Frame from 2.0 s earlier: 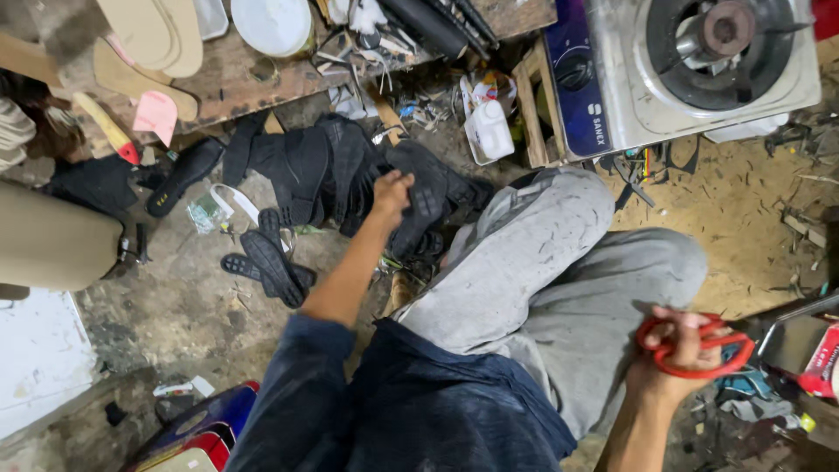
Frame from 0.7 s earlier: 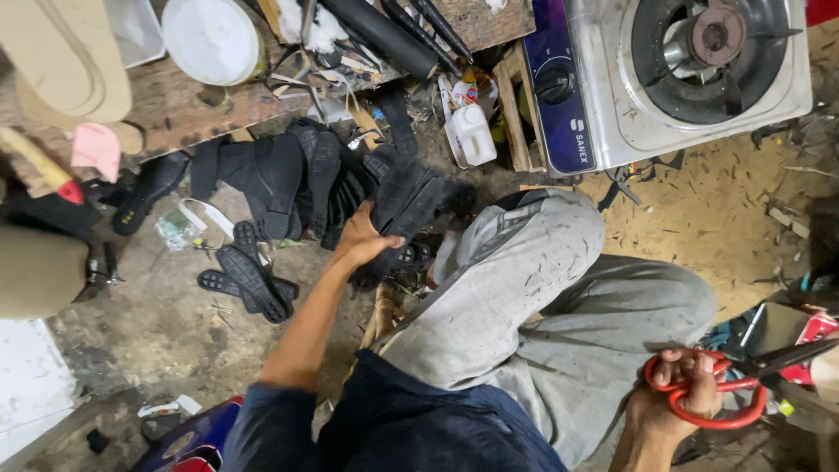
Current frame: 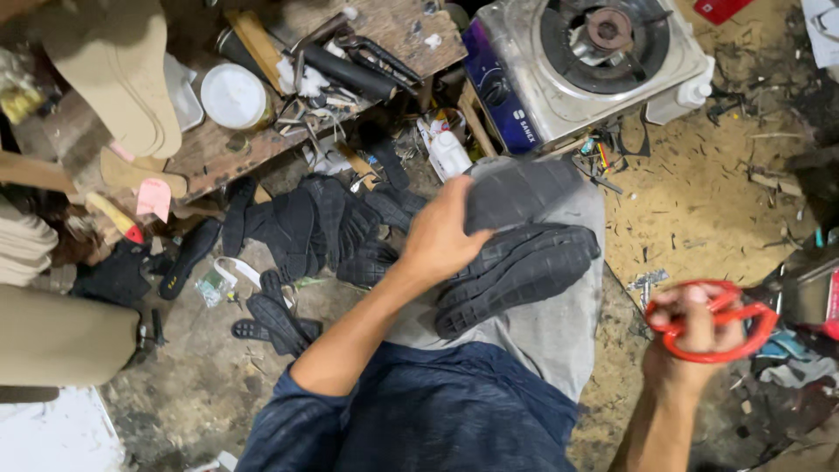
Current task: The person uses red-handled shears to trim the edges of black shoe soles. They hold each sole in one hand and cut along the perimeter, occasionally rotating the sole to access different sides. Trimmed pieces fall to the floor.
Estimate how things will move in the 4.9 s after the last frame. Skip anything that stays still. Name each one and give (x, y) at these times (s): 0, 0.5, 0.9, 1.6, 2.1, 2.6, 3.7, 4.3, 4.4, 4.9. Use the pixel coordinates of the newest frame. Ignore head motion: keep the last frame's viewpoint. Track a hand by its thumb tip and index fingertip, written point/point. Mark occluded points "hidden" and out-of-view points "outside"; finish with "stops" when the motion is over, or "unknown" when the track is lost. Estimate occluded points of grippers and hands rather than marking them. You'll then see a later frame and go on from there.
red-handled shears: (747, 312) (553, 258) (605, 230) (568, 249) (557, 233) (569, 238) (575, 233) (585, 232) (572, 233) (574, 234)
black shoe sole: (522, 193) (484, 193) (498, 295) (497, 182) (511, 218) (476, 194) (478, 180) (489, 178) (490, 178) (487, 221)
left hand: (490, 229)/(469, 179) (489, 211)/(481, 177) (526, 261)/(538, 224) (495, 177)/(492, 148) (507, 185)/(503, 151) (481, 176)/(483, 140) (472, 188)/(488, 150) (488, 184)/(487, 138) (491, 185)/(490, 145) (481, 173)/(479, 140)
right hand: (698, 291)/(697, 293) (495, 294)/(521, 278) (562, 250)/(585, 229) (544, 270)/(575, 259) (537, 258)/(573, 239) (552, 269)/(588, 252) (568, 270)/(608, 250) (566, 257)/(583, 254) (552, 265)/(572, 257) (548, 261)/(578, 256)

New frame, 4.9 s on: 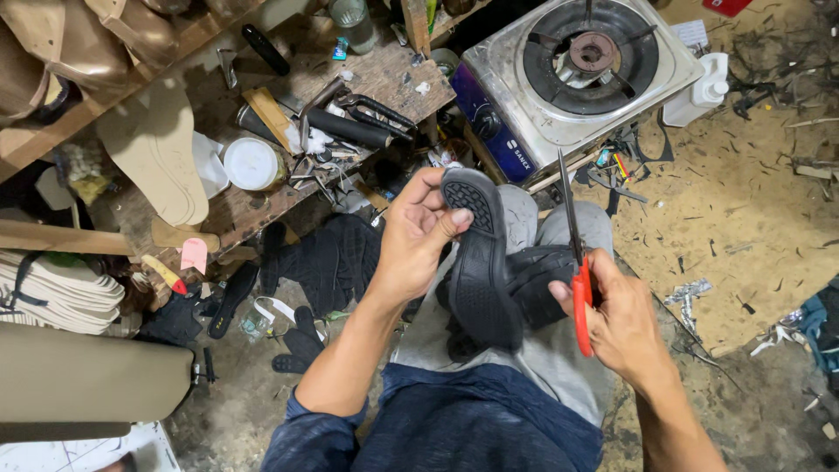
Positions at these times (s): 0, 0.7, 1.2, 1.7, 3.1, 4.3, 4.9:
red-handled shears: (577, 257) (546, 271) (556, 267) (576, 262) (560, 273) (555, 279) (554, 280)
black shoe sole: (480, 256) (484, 270) (489, 253) (479, 228) (446, 163) (447, 149) (445, 149)
left hand: (469, 211)/(465, 180) (469, 218)/(458, 190) (476, 226)/(474, 194) (464, 227)/(480, 201) (480, 213)/(446, 157) (476, 215)/(440, 138) (477, 215)/(433, 135)
right hand: (553, 287)/(585, 279) (532, 303)/(565, 277) (541, 298)/(579, 277) (575, 305)/(612, 269) (535, 319)/(568, 284) (537, 324)/(574, 299) (531, 324)/(571, 296)

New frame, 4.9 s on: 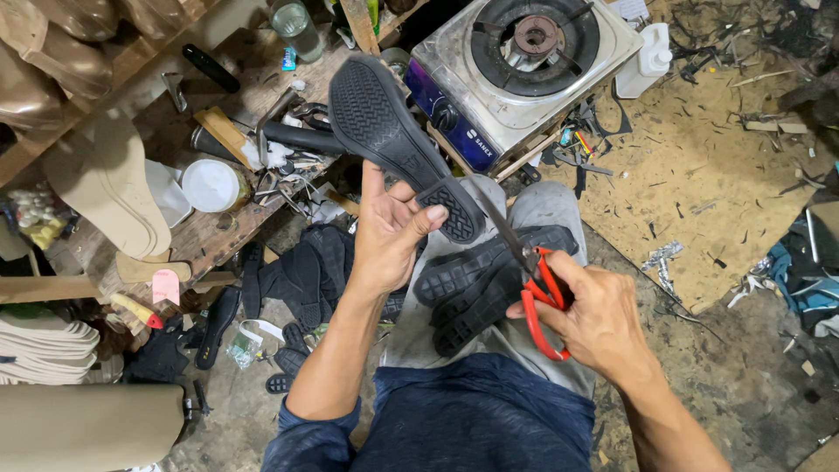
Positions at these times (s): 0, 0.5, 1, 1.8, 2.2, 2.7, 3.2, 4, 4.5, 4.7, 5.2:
red-handled shears: (527, 262) (529, 263) (536, 269) (523, 266) (521, 270) (525, 264) (521, 264) (521, 269) (519, 272) (510, 268) (511, 261)
black shoe sole: (401, 147) (394, 151) (411, 175) (427, 193) (449, 201) (452, 218) (450, 223) (443, 221) (438, 221) (438, 218) (447, 226)
left hand: (441, 208)/(389, 134) (438, 203)/(386, 136) (436, 205)/(420, 165) (457, 230)/(438, 184) (457, 221)/(453, 187) (470, 235)/(451, 188) (468, 239)/(448, 189) (455, 233)/(437, 185) (443, 221)/(431, 180) (440, 217)/(427, 173) (452, 224)/(440, 180)
right hand: (510, 309)/(545, 276) (513, 304)/(547, 277) (528, 298)/(544, 282) (519, 298)/(532, 281) (521, 295)/(538, 285) (520, 294)/(540, 281) (515, 296)/(541, 285) (513, 304)/(536, 279) (514, 302)/(543, 295) (504, 307)/(531, 282) (499, 299)/(527, 269)

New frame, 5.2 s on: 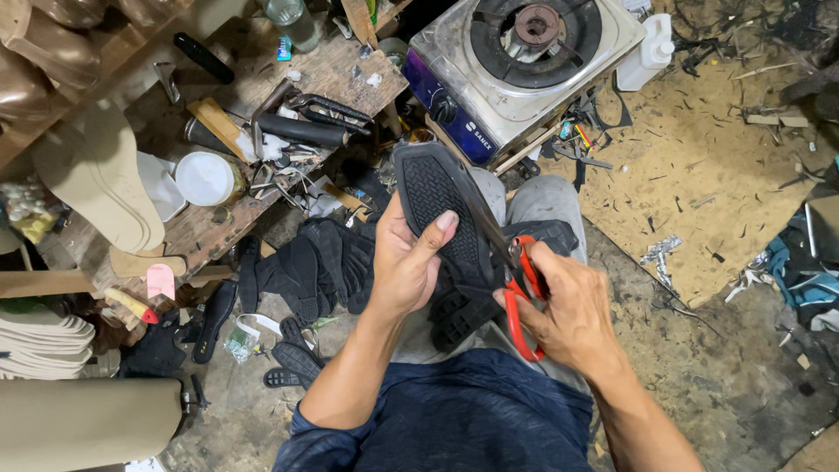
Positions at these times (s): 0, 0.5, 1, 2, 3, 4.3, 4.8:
red-handled shears: (510, 256) (512, 260) (526, 263) (541, 253) (537, 254) (546, 262) (553, 257)
black shoe sole: (446, 220) (446, 223) (439, 212) (452, 235) (452, 238) (446, 239) (443, 225)
left hand: (450, 218)/(438, 174) (450, 221)/(438, 176) (435, 206)/(431, 174) (433, 200)/(443, 167) (457, 237)/(461, 217) (443, 239)/(449, 211) (439, 222)/(440, 203)
right hand: (497, 294)/(526, 264) (499, 295)/(527, 272) (512, 296)/(528, 282) (530, 279)/(532, 280) (518, 304)/(557, 257) (543, 309)/(573, 267) (537, 294)/(570, 263)

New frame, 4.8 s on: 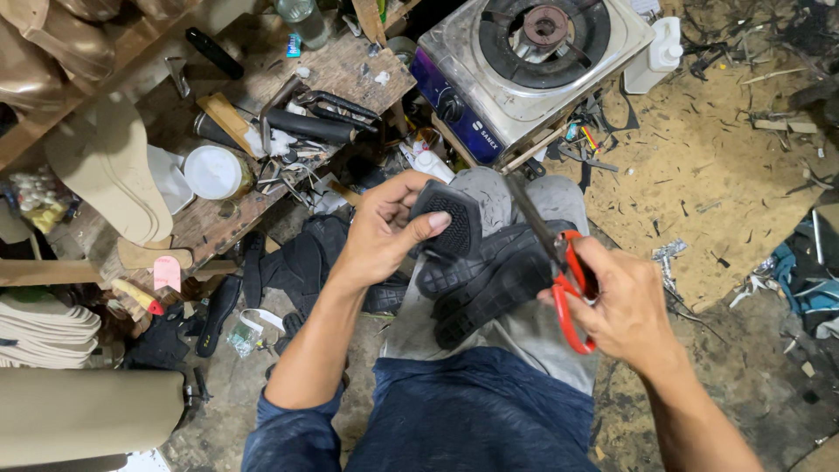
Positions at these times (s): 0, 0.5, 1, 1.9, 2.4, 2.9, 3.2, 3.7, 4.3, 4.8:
red-handled shears: (557, 257) (535, 261) (546, 261) (516, 266) (534, 260) (543, 251) (577, 240) (526, 253) (508, 246) (511, 249)
black shoe sole: (448, 223) (456, 237) (443, 235) (461, 236) (453, 229) (464, 220) (401, 68) (445, 190) (433, 196) (415, 181)
left hand: (444, 219)/(446, 201) (453, 222)/(457, 198) (445, 233)/(451, 211) (441, 209)/(435, 180) (444, 214)/(444, 185) (459, 217)/(457, 198) (343, 159)/(314, 124) (452, 209)/(452, 185) (450, 215)/(442, 189) (444, 208)/(427, 176)
right hand: (540, 294)/(574, 263) (515, 305)/(556, 274) (543, 304)/(575, 264) (500, 304)/(539, 276) (514, 298)/(553, 269) (526, 277)/(554, 269) (553, 268)/(554, 259) (510, 286)/(529, 252) (486, 283)/(524, 238) (489, 286)/(530, 254)

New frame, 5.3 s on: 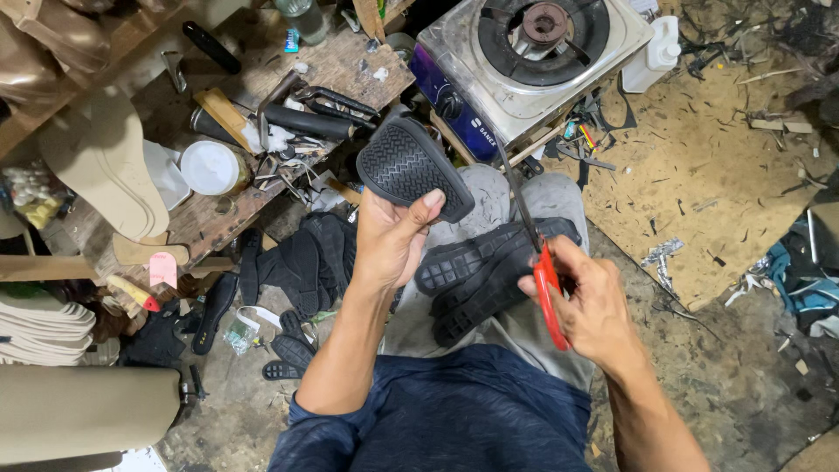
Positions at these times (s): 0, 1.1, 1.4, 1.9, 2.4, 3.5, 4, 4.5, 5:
red-handled shears: (539, 253) (509, 272) (509, 261) (508, 261) (515, 266) (529, 262) (520, 261) (538, 256) (540, 255)
black shoe sole: (410, 168) (403, 169) (413, 161) (414, 161) (422, 164) (424, 154) (440, 213) (463, 222) (447, 191)
left hand: (433, 199)/(412, 157) (426, 195)/(407, 157) (446, 213)/(421, 161) (441, 211)/(423, 163) (448, 223)/(433, 173) (434, 194)/(421, 146) (445, 208)/(425, 143) (461, 221)/(437, 158) (443, 204)/(435, 173)
right hand: (517, 280)/(546, 269) (497, 310)/(526, 284) (493, 298)/(532, 279) (493, 301)/(529, 283) (502, 303)/(538, 289) (519, 295)/(534, 281) (508, 292)/(535, 272) (518, 287)/(523, 273) (524, 289)/(548, 262)

